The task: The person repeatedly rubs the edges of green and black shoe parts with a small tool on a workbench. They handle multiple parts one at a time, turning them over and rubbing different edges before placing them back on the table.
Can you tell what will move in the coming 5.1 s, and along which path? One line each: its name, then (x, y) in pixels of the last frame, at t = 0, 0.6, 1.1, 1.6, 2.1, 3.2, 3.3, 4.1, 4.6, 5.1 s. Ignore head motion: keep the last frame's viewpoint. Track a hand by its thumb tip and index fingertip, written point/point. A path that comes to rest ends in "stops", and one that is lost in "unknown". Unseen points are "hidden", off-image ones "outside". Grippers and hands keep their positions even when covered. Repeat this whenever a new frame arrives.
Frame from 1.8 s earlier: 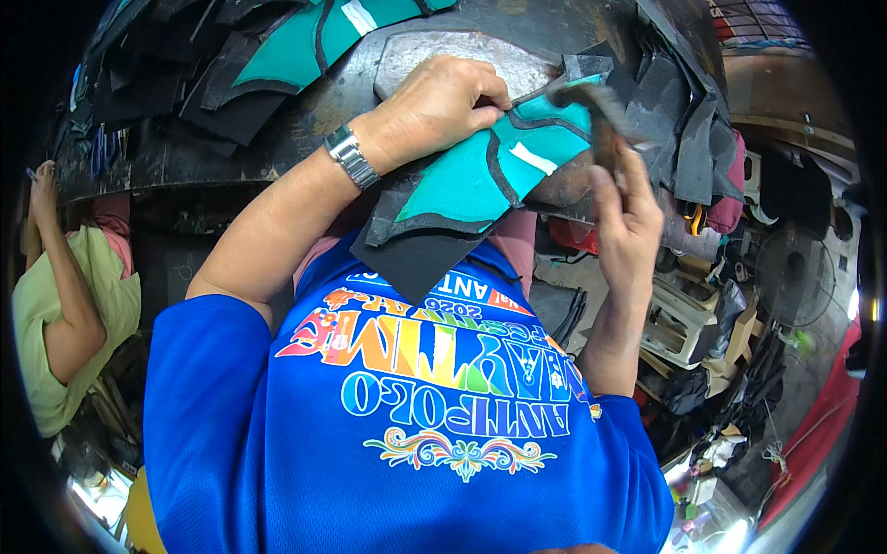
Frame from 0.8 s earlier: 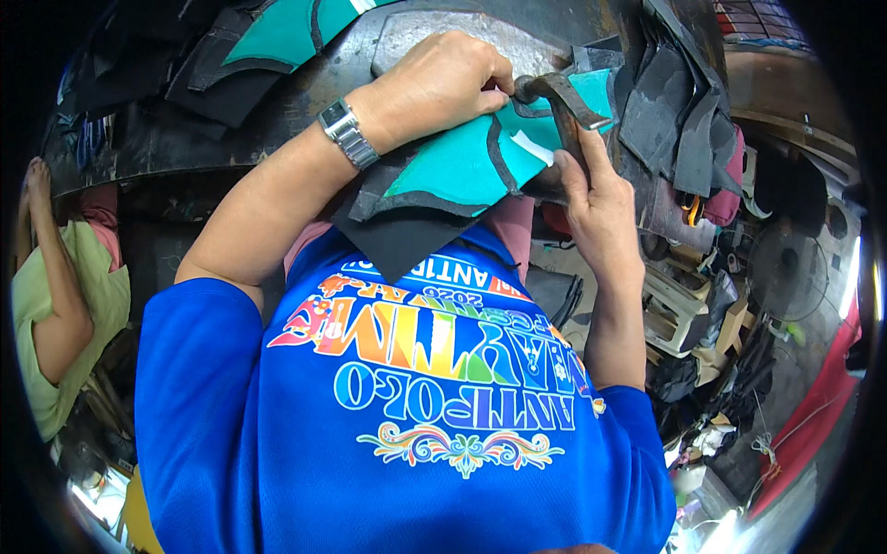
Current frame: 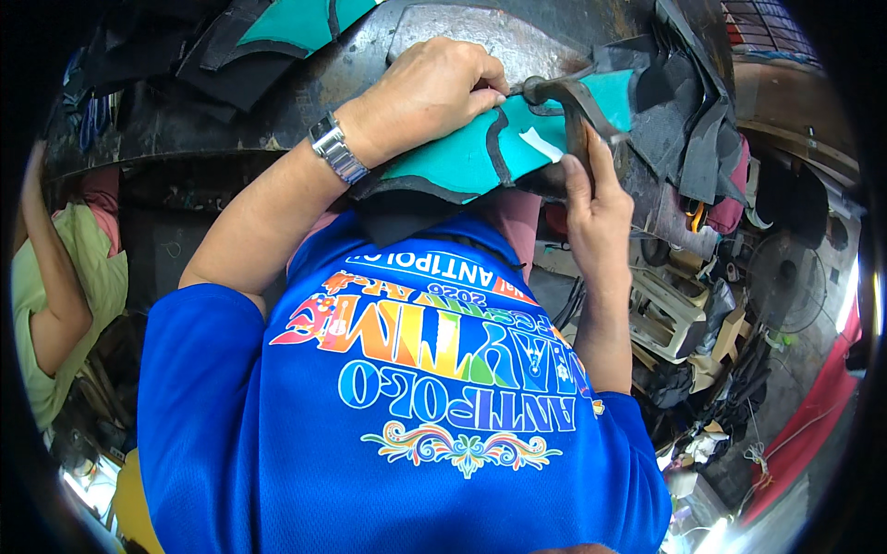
wooden-handled hammer: (577, 122) (568, 124) (565, 120) (575, 115) (554, 122) (555, 127) (583, 115) (614, 111) (645, 110) (613, 110)
green and black shoe part: (496, 145) (496, 146) (499, 146) (505, 146) (504, 147) (512, 148) (523, 146) (545, 125) stops
left hand: (494, 99)/(495, 88) (482, 104)/(478, 88) (484, 110)/(482, 100) (486, 112)/(482, 103) (467, 116)/(468, 99) (476, 113)/(469, 103) (498, 95)/(489, 86) (497, 96)/(500, 85) (497, 93)/(499, 84) (478, 105)/(479, 92)
right hand: (569, 160)/(582, 127) (561, 162)/(575, 129) (565, 160)/(581, 123) (576, 162)/(593, 117) (547, 168)/(560, 133) (546, 175)/(562, 132) (573, 158)/(590, 117) (607, 157)/(635, 112) (606, 157)/(638, 110) (597, 164)/(613, 122)

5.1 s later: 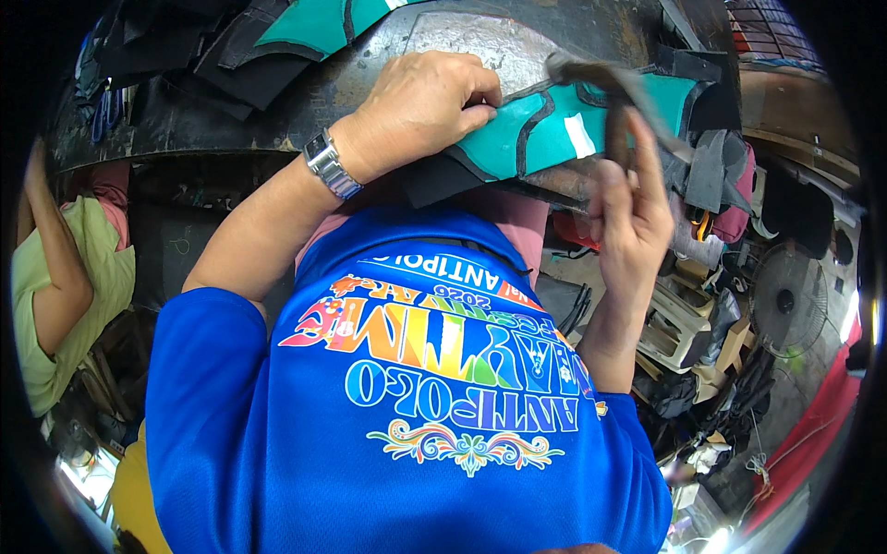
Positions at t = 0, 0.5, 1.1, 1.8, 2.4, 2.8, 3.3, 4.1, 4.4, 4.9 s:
wooden-handled hammer: (619, 118) (639, 125) (623, 123) (552, 133) (605, 132) (539, 138) (545, 136) (692, 181) (678, 201) (645, 153)
green and black shoe part: (552, 130) (552, 129) (552, 133) (535, 140) (550, 137) (557, 133) (564, 137) (566, 126) (569, 145) outside
left hand: (488, 111)/(488, 99) (491, 111)/(489, 100) (479, 116)/(474, 102) (462, 120)/(461, 100) (461, 120)/(461, 98) (463, 122)/(462, 99) (460, 127)/(466, 71) (531, 119)/(529, 60) (549, 130)/(558, 93) outside
right hand: (603, 171)/(619, 129) (586, 169)/(609, 120) (581, 166)/(612, 114) (550, 174)/(561, 131) (567, 182)/(589, 129) (529, 181)/(541, 139) (550, 176)/(562, 132) (657, 207)/(666, 186) (668, 203)/(678, 196) (629, 154)/(655, 128)

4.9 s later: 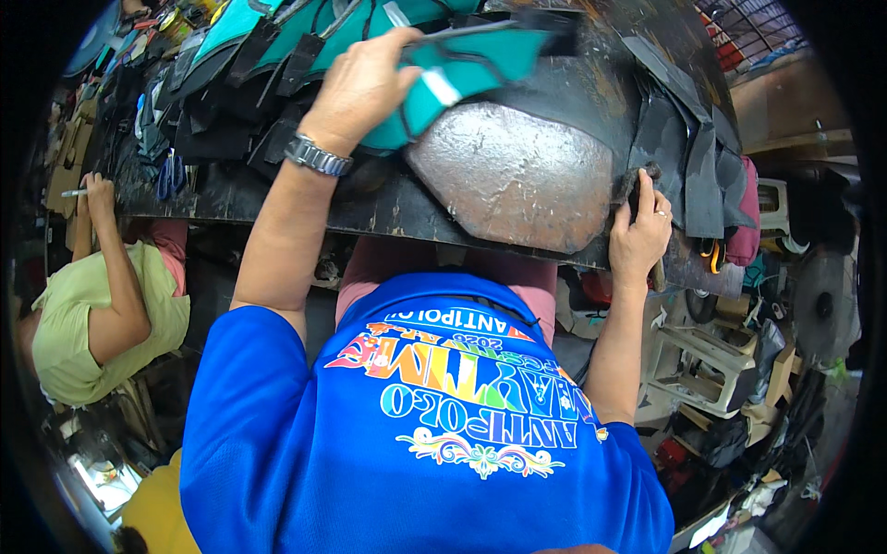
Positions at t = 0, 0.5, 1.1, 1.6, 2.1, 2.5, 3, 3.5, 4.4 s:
green and black shoe part: (437, 76) (404, 94) stops
green and black shoe part: (675, 86) (675, 86) (675, 86) (675, 86) (675, 86) (691, 98) (761, 172) (488, 215) (462, 241)
left hand: (420, 70)/(421, 33) (405, 280)/(433, 180) (208, 451)/(162, 421) (173, 446)/(140, 398) (391, 496)/(411, 494) (545, 256)/(570, 245) (635, 159)/(645, 96) (466, 211)/(481, 164) (525, 179)/(522, 163)
right hand: (627, 201)/(644, 170) (751, 382)/(770, 345) unknown

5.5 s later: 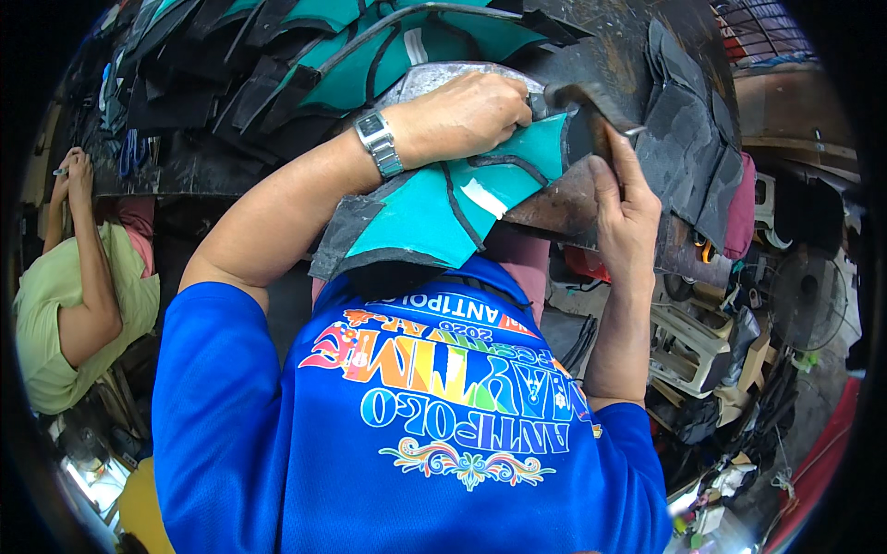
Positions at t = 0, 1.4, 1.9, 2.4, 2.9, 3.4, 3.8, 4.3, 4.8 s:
wooden-handled hammer: (600, 132) (608, 118) (574, 140) (606, 141) (555, 156) (560, 151) (553, 159) (582, 145) (573, 145)
green and black shoe part: (455, 198) (463, 199) (462, 200) (467, 204) (491, 204) (490, 215) (472, 213) (469, 205) (468, 205)
left hand: (510, 126)/(521, 118) (496, 135)/(505, 126) (480, 142)/(487, 129) (482, 142)/(488, 133) (487, 147)/(477, 129) (497, 156)/(489, 148) (476, 152)/(477, 138) (474, 156)/(471, 149) (473, 157)/(473, 147)
right hand: (592, 163)/(606, 130) (591, 164)/(606, 121) (577, 176)/(595, 138) (576, 184)/(595, 137) (560, 186)/(570, 156) (561, 189)/(575, 154) (555, 189)/(566, 161) (581, 192)/(599, 149) (555, 195)/(566, 157)

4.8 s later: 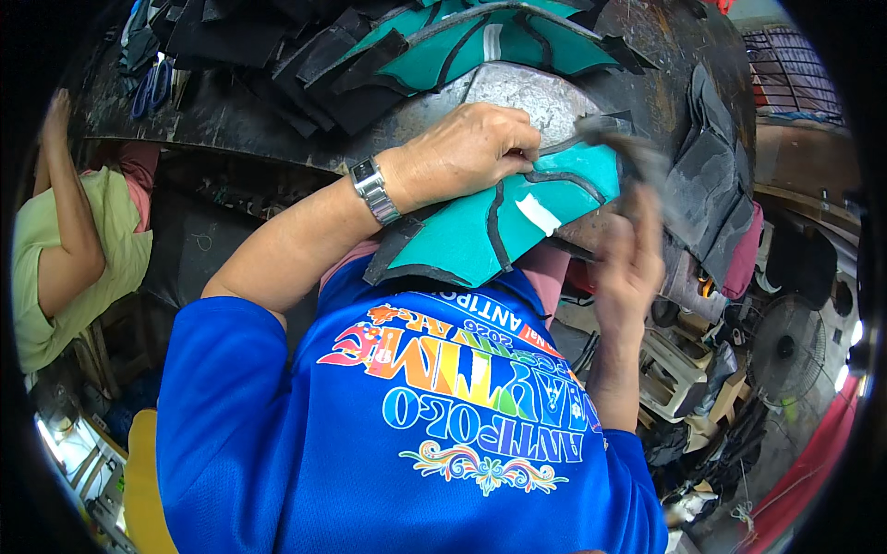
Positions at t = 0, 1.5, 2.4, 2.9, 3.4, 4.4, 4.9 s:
wooden-handled hammer: (631, 177) (575, 181) (729, 204) (628, 180) (701, 200) (612, 180) (623, 180)
green and black shoe part: (510, 211) (502, 211) (597, 196) (573, 190) (578, 192) stops
left hand: (526, 165)/(528, 155) (496, 165)/(498, 154) (601, 145)/(596, 135) (571, 162)/(566, 145) (563, 161)/(563, 150) (557, 162)/(555, 148) (555, 163)/(556, 152)
right hand: (597, 217)/(611, 183) (568, 218)/(584, 176) (694, 237)/(724, 199) (616, 210)/(632, 181) (666, 233)/(696, 195) (602, 210)/(616, 179) (620, 217)/(637, 182)

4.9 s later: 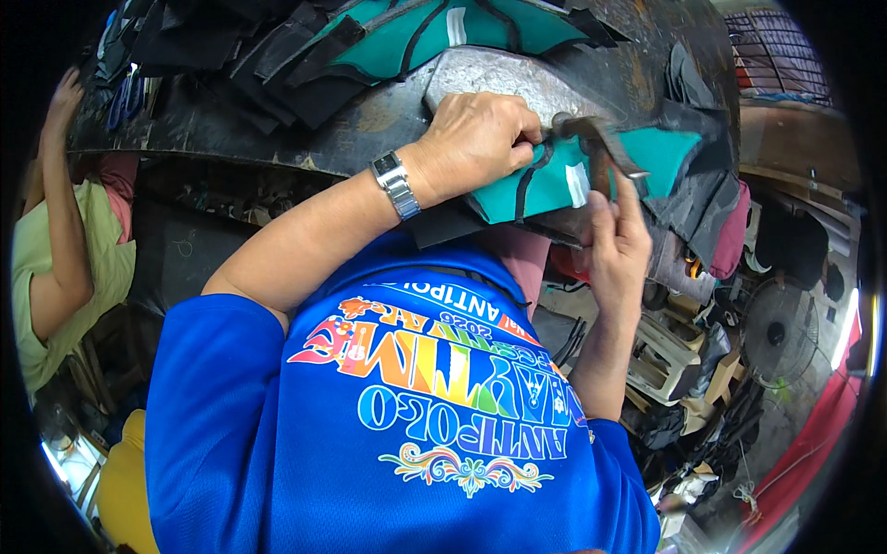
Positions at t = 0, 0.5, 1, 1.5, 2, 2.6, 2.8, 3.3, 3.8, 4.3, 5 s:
wooden-handled hammer: (599, 159) (644, 163) (613, 164) (602, 168) (652, 190) (561, 179) (612, 182) (587, 183) (637, 202) (683, 197) (627, 160)
green and black shoe part: (552, 180) (556, 176) (557, 177) (553, 177) (555, 179) (540, 183) (549, 184) (545, 182) (550, 187) (574, 166) (573, 166)
left hand: (527, 145)/(528, 135) (528, 147)/(523, 138) (512, 155)/(508, 146) (516, 156)/(512, 145) (499, 161)/(499, 150) (483, 167)/(482, 150) (483, 167)/(482, 152) (486, 168)/(483, 150) (468, 171)/(468, 150) (506, 142)/(509, 121) (488, 140)/(496, 109)
right hand: (597, 197)/(614, 161) (617, 206)/(636, 162) (595, 208)/(617, 170) (574, 213)/(593, 170) (583, 213)/(595, 172) (549, 218)/(561, 188) (580, 229)/(598, 189) (557, 230)/(573, 188) (603, 242)/(631, 190) (637, 224)/(667, 175) (585, 196)/(603, 155)

